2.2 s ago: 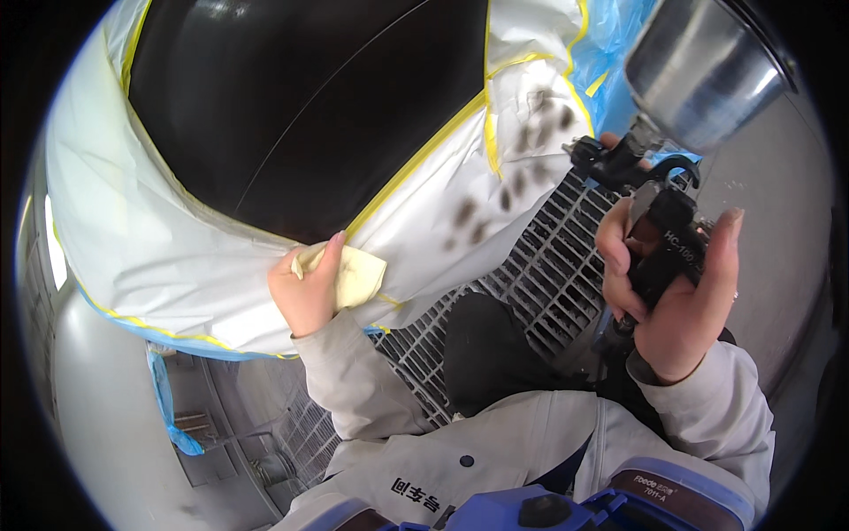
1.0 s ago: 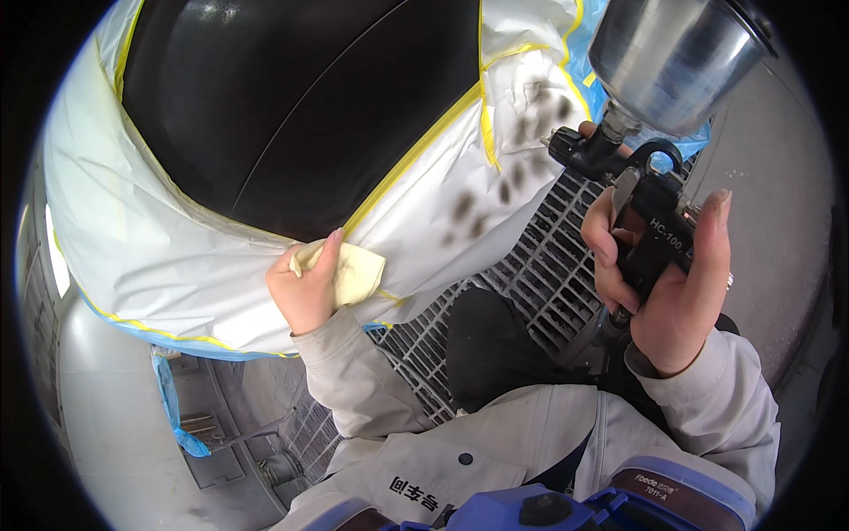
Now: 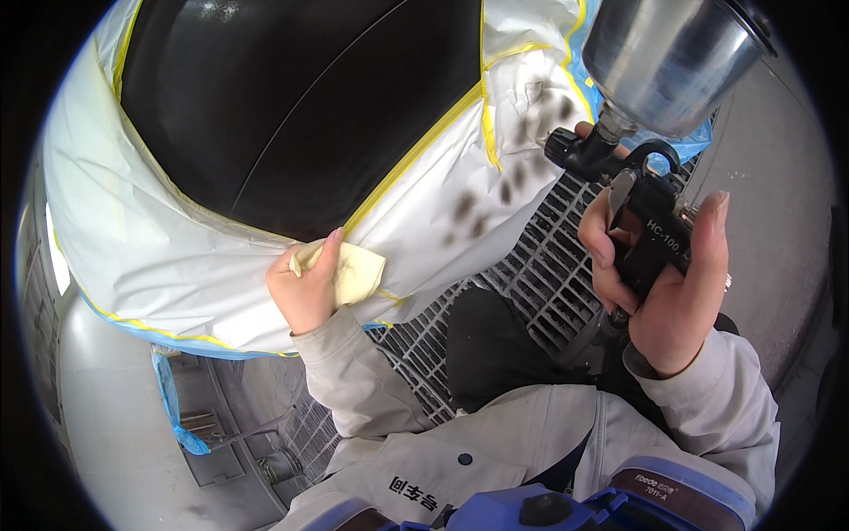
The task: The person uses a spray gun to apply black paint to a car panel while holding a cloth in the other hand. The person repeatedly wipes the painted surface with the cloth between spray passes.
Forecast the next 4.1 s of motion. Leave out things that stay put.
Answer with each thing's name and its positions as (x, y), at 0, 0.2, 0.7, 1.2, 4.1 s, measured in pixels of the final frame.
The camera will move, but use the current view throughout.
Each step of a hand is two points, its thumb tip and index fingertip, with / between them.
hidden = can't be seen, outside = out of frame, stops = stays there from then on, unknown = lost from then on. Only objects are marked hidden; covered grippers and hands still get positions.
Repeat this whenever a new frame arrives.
right hand: (729, 177)/(591, 150) (731, 174)/(589, 158) (724, 176)/(589, 156) (729, 178)/(587, 169) (720, 183)/(583, 166)

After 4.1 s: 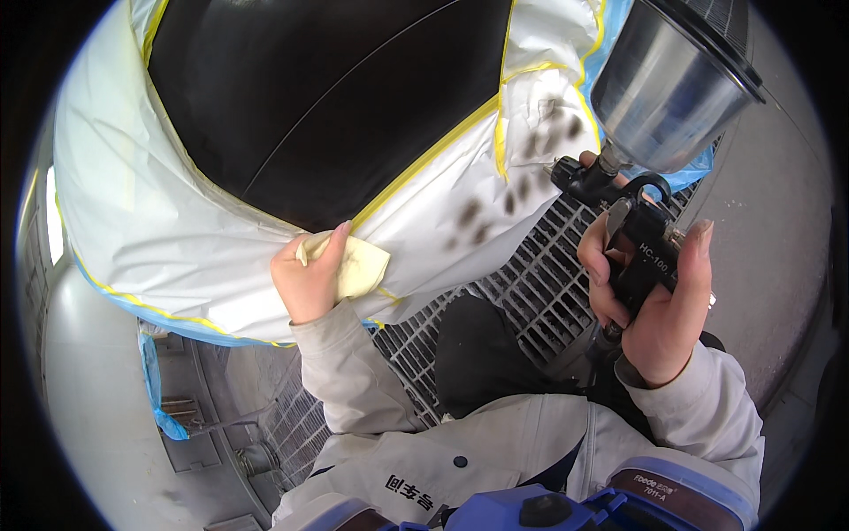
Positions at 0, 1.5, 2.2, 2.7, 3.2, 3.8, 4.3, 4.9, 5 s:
black spray gun with metal cup: (631, 185) (614, 186) (628, 188) (639, 191) (640, 199) (657, 183) (645, 190) (634, 192) (631, 191)
right hand: (715, 206)/(591, 183) (696, 208)/(578, 179) (711, 212)/(592, 177) (721, 215)/(597, 190) (720, 220)/(603, 188) (727, 221)/(613, 186) (702, 223)/(601, 194) (704, 221)/(595, 184) (700, 223)/(593, 188)

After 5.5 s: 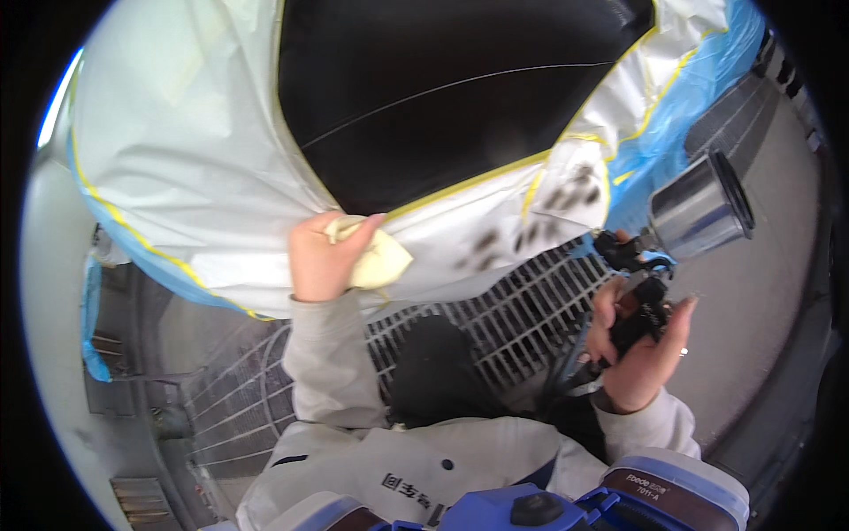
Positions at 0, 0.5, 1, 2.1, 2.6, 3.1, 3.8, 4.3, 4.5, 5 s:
black spray gun with metal cup: (651, 258) (640, 260) (645, 258) (640, 256) (636, 255) (632, 254) stops
right hand: (698, 294)/(625, 248) (689, 287)/(604, 256) (694, 285)/(602, 254) (687, 279)/(598, 251) unknown

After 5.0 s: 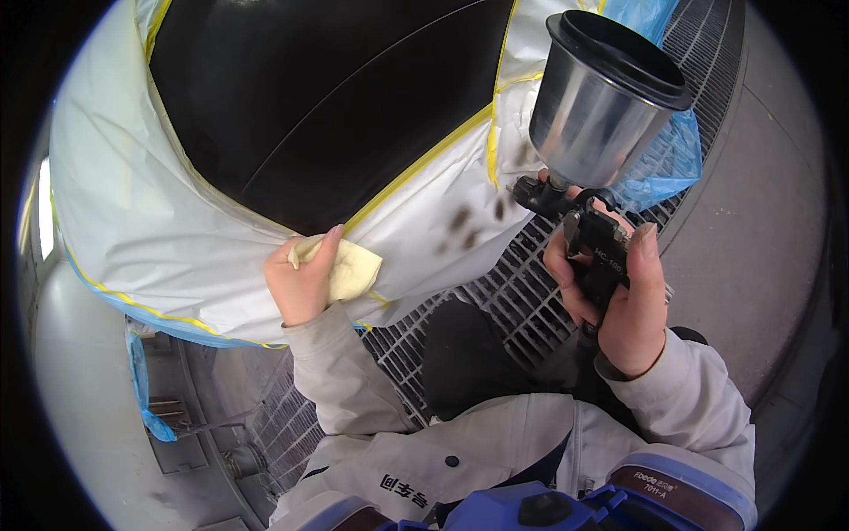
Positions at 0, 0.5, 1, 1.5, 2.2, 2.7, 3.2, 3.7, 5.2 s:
black spray gun with metal cup: (588, 194) (592, 191) (599, 190) (607, 196) (633, 196) (613, 216) (617, 220) stops
pale yellow cloth: (346, 268) (346, 268) (346, 268) (350, 264) (353, 262) (350, 261) (488, 304) (260, 213) (445, 1)
left hand: (338, 231)/(330, 243) (338, 230)/(329, 244) (338, 230)/(329, 244) (345, 230)/(338, 246) (346, 231)/(340, 244) (340, 224)/(341, 242) (442, 267)/(469, 264) (343, 192)/(276, 170) (482, 62)/outside
right hand: (651, 212)/(547, 200) (657, 208)/(548, 200) (666, 207)/(555, 217) (681, 231)/(581, 217) (696, 235)/(599, 179) (693, 265)/(572, 214) (697, 263)/(576, 213) (698, 268)/(591, 202) (705, 272)/(588, 264)

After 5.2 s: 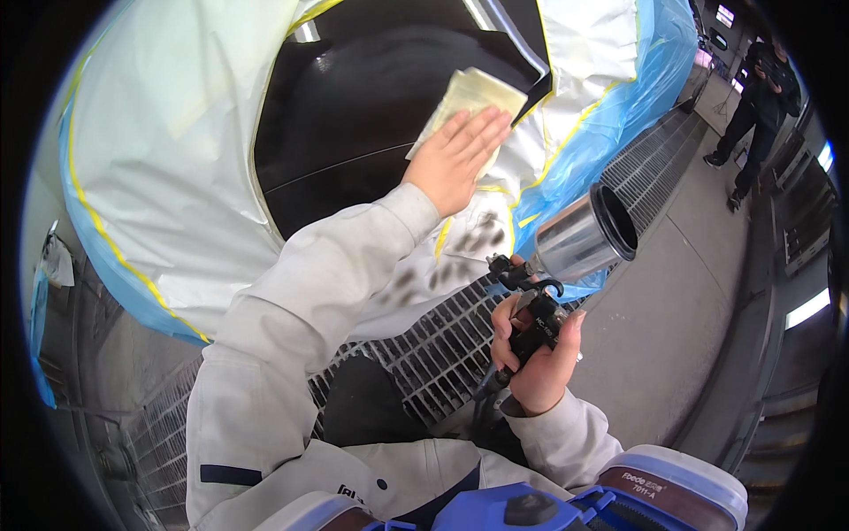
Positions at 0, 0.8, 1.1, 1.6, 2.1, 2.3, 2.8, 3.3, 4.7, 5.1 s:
black spray gun with metal cup: (544, 279) (569, 276) (535, 261) (474, 214) (478, 207) (475, 204) (431, 202) (409, 202) (427, 209) (425, 214)
pale yellow cloth: (471, 117) (471, 384) (462, 396) (440, 377) (424, 369) (425, 361) (400, 396) stops
left hand: (472, 168)/(508, 126) (491, 372)/(508, 360) (494, 382)/(507, 384) (472, 356)/(482, 346) (456, 351)/(465, 340) (451, 350)/(458, 333) (379, 369)/(395, 371) (385, 373)/(388, 368) (393, 377)/(393, 375) (392, 378)/(391, 375)
right hand: (592, 306)/(518, 306) (620, 307)/(535, 285) (599, 289)/(504, 267) (546, 240)/(448, 256) (550, 242)/(452, 207) (549, 244)/(441, 230) (501, 221)/(415, 261) (458, 218)/(397, 238) (484, 241)/(410, 251) (482, 251)/(405, 243)

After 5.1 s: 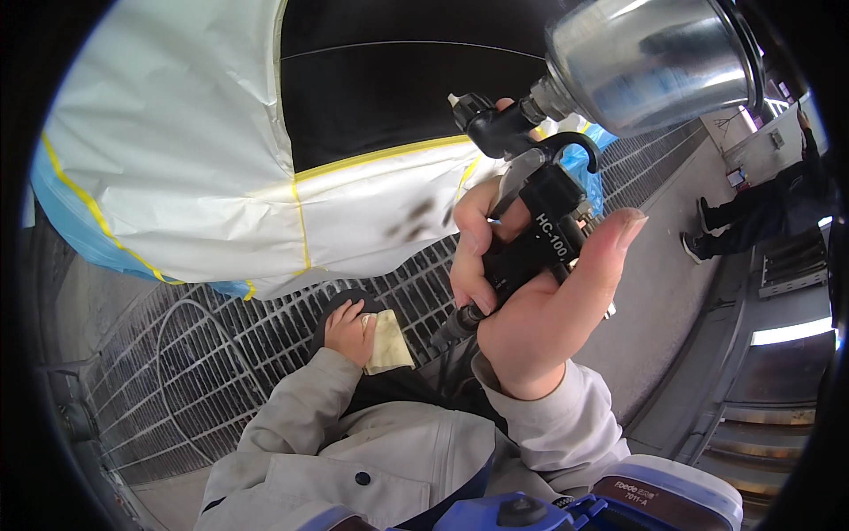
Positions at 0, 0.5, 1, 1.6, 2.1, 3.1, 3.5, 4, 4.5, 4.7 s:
black spray gun with metal cup: (560, 135) (591, 135) (612, 157) (641, 151) (644, 148) (659, 171) (673, 161) (643, 171) (611, 163) (628, 169)
right hand: (648, 210)/(497, 165) (660, 212)/(542, 212) (671, 223)/(556, 224) (700, 225)/(577, 236) (703, 221)/(579, 226) (709, 226)/(602, 203) (718, 221)/(617, 199) (699, 225)/(584, 217) (678, 219)/(561, 236) (682, 225)/(574, 236)

